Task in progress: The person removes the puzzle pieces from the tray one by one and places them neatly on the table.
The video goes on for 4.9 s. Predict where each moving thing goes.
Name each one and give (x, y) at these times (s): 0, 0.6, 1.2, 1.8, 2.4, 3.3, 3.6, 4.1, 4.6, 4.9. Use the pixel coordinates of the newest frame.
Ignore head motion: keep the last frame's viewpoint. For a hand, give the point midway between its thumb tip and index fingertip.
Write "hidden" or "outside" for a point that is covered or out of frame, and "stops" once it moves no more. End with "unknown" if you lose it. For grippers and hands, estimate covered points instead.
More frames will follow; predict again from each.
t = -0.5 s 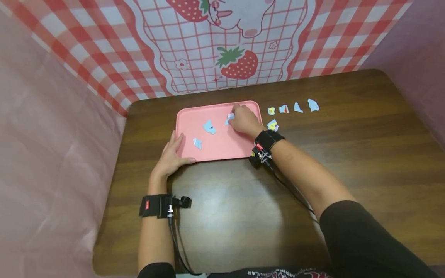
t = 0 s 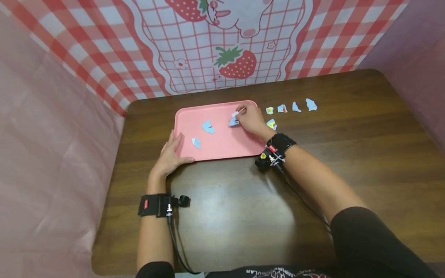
blue puzzle piece with white corner: (234, 120) (265, 116) (295, 119) (301, 123) stops
small narrow blue puzzle piece: (196, 143) (196, 143) (196, 143) (196, 143) (196, 143) (196, 143) (196, 143) (195, 142) (208, 137) (222, 128)
right hand: (241, 114) (272, 110) (300, 114) (309, 119) (304, 113) (215, 135) (200, 139) (201, 141) (211, 133) (226, 124)

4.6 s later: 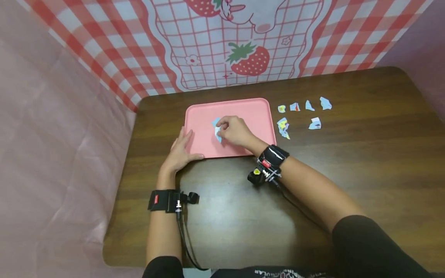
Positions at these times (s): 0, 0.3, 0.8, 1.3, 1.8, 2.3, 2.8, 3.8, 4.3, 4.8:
small narrow blue puzzle piece: (218, 134) (233, 125) (281, 120) (297, 125) stops
large light blue puzzle piece: (216, 122) (216, 122) (216, 122) (216, 122) (216, 122) (216, 122) (217, 124) (228, 119) (274, 115) (323, 120)
right hand: (222, 130) (237, 122) (285, 116) (302, 121) (302, 120) (251, 123) (224, 121) (236, 115) (282, 111) (330, 116)

